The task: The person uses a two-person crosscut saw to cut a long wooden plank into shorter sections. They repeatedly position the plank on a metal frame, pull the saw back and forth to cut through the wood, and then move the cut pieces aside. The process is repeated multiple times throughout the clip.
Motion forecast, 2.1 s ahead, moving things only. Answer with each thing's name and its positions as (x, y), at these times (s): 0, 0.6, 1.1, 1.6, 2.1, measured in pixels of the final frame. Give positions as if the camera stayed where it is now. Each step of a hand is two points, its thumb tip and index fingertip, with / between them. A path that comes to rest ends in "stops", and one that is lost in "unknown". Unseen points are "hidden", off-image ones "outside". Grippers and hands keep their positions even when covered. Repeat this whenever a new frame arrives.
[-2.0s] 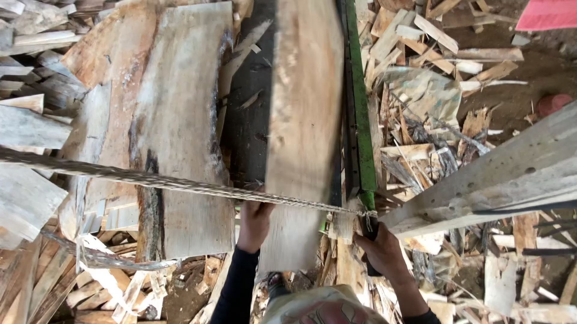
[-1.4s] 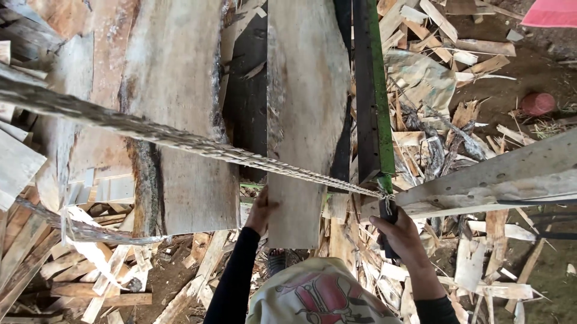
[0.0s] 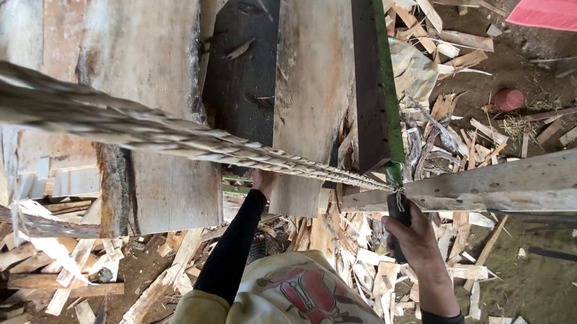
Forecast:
green cutter blade arm with black handle: (379, 108) (374, 110) (374, 117) (360, 120) (380, 104)
pale veneer sheet with one straight edge: (312, 90) (311, 90) (311, 96) (313, 93) (313, 77)
braided rope: (198, 142) (198, 142) (232, 184) (216, 216) (209, 183)
left hand: (260, 160)/(269, 156) (279, 162)/(275, 144) (283, 166)/(275, 149) (286, 159)/(283, 147) (286, 148)/(285, 139)
right hand: (383, 219)/(390, 209) (378, 217)/(385, 212) (378, 216)/(384, 209) (356, 221)/(365, 218) (374, 221)/(383, 220)

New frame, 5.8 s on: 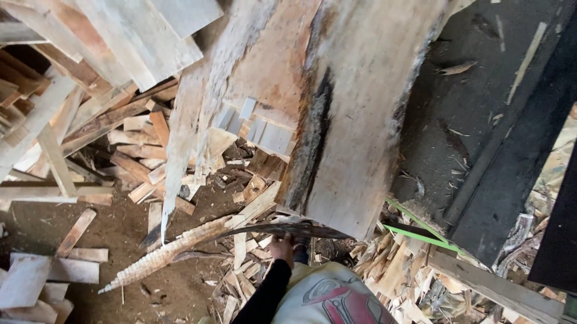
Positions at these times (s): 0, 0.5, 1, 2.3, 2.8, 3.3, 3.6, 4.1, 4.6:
green cutter blade arm with black handle: (561, 229) (561, 229) outside outside outside outside outside outside outside
wide veneer sheet with dark bark edges: (365, 86) (365, 86) (361, 57) (387, 84) (388, 114) (459, 159) (464, 184) (477, 192) (496, 176)
thin dark bark strip: (284, 229) (420, 287) hidden hidden hidden hidden hidden hidden hidden
left hand: (287, 231)/(283, 229) (346, 203)/(347, 193) (292, 143)/(283, 122) (321, 225)/(330, 223) (321, 231)/(323, 220) (364, 262)/(367, 258) (369, 276)/(376, 259) (395, 299)/(375, 269) (414, 277)/(403, 267)

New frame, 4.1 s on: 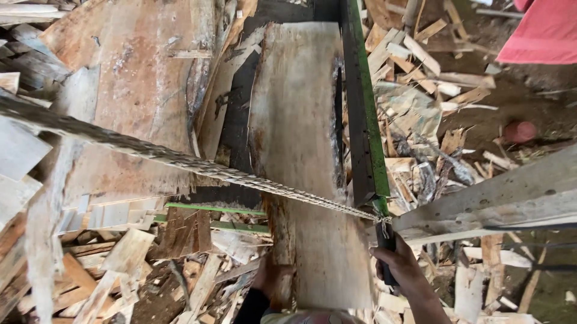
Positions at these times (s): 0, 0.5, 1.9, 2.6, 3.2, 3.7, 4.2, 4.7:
green cutter blade arm with black handle: (366, 126) (355, 112) (338, 123) (337, 116) (354, 118) stops
wide veneer sheet with dark bark edges: (302, 153) (303, 135) (294, 119) (285, 114) (294, 125) (312, 116) (288, 130) (296, 128)
braided rope: (194, 165) (194, 165) (204, 215) (188, 163) (201, 166) stops
left hand: (290, 262)/(275, 253) (294, 237)/(290, 236) (292, 193)/(285, 200) (275, 203)/(274, 194) (274, 208)/(266, 194) (266, 203)/(280, 200) (255, 214)/(246, 200) (267, 216)/(267, 205)
right hand: (372, 248)/(379, 235) (373, 235)/(379, 229) (368, 240)/(377, 229) (352, 235)/(365, 232) (308, 222)/(329, 205) (282, 208)/(286, 188) (352, 239)/(359, 225) (361, 231)/(368, 219)

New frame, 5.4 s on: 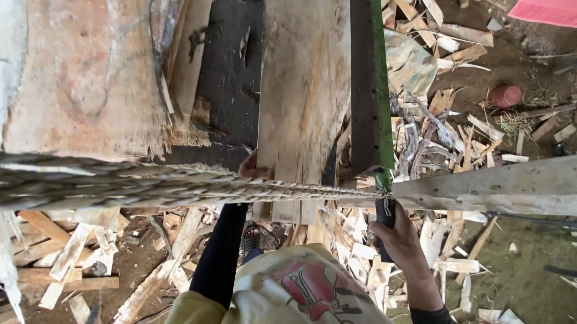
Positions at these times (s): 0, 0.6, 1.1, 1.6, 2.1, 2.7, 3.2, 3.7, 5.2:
green cutter blade arm with black handle: (371, 103) (366, 109) (369, 108) (371, 99) (366, 101) (371, 103) (362, 114) (406, 120) (345, 109)
wide veneer sheet with dark bark edges: (304, 90) (304, 105) (305, 110) (303, 108) (302, 106) (304, 105) (300, 106) (303, 99) (298, 104)
braided rope: (194, 184) (194, 184) (194, 184) (194, 184) (194, 184) (210, 250) (187, 249) (189, 188) (193, 252)
left hand: (249, 168)/(260, 154) (272, 175)/(265, 152) (269, 193)/(267, 191) (265, 200)/(254, 179) (271, 182)/(263, 154) (270, 180)/(264, 158) (264, 178)/(270, 171) (251, 165)/(269, 168) (258, 155)/(267, 155)
right hand: (372, 226)/(378, 211) (374, 228)/(381, 212) (380, 231)/(384, 217) (379, 229)/(385, 215) (374, 229)/(380, 213) (370, 227)/(382, 209) (351, 225)/(360, 217) (406, 226)/(385, 227) (347, 231)/(360, 214)

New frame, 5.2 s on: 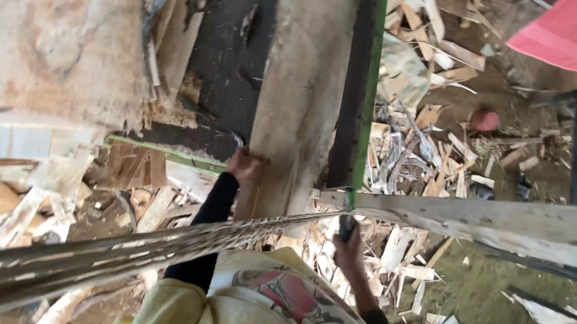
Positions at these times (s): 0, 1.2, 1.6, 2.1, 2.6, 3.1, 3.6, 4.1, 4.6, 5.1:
green cutter blade arm with black handle: (356, 117) (376, 112) (372, 121) (384, 119) (346, 131) stops
wide veneer sheet with dark bark edges: (300, 99) (308, 82) (309, 90) (313, 85) (267, 100) outside hidden hidden hidden hidden
braided rope: (176, 248) (179, 256) (176, 238) (148, 209) (162, 219) stops
left hand: (252, 147)/(261, 147) (274, 134)/(270, 128) (267, 132)/(267, 130) (266, 146)/(267, 143) (263, 176)/(256, 159) (104, 209)/(79, 182) (69, 204)/(76, 191) (127, 150)/(131, 155) (131, 163)/(137, 154) (19, 227)/outside
right hand: (334, 235)/(349, 220) (349, 241)/(360, 231) (343, 234)/(358, 220) (376, 233)/(359, 228) (291, 241)/(287, 231) (229, 214)/(225, 175) (168, 242)/(165, 227) (222, 227)/(222, 216) (219, 225)/(218, 218) (221, 242)/(217, 232)

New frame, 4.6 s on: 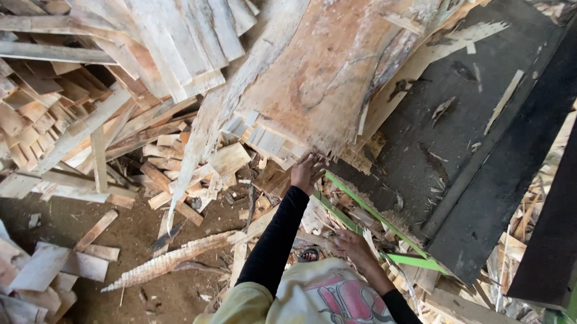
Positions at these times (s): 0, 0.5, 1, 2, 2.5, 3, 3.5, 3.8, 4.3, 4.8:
green cutter blade arm with black handle: (554, 225) (554, 225) (554, 225) (554, 225) (554, 225) (554, 225) outside outside outside outside
narrow tapered grey veneer piece: (225, 90) (225, 90) (233, 39) (330, 143) (412, 189) (457, 179) (428, 119) (483, 174) (563, 213) (529, 204)
braided rope: (327, 204) (327, 204) (327, 204) (327, 204) (327, 204) (327, 204) (327, 204) (327, 204) (327, 204) (343, 268)
left hand: (309, 155)/(312, 151) (224, 158)/(212, 154) (217, 131)/(219, 133) (298, 136)/(319, 139) (305, 130)/(304, 133) (297, 114)/(308, 113) (285, 88)/(297, 92) (328, 129)/(337, 126) (386, 181)/(395, 182) (391, 181)/(391, 184)
right hand: (337, 237)/(334, 231) (325, 253)/(323, 244) (270, 209)/(273, 202) (372, 250)/(398, 223) (422, 291)/(424, 275) (448, 315)/(454, 310) outside outside outside outside

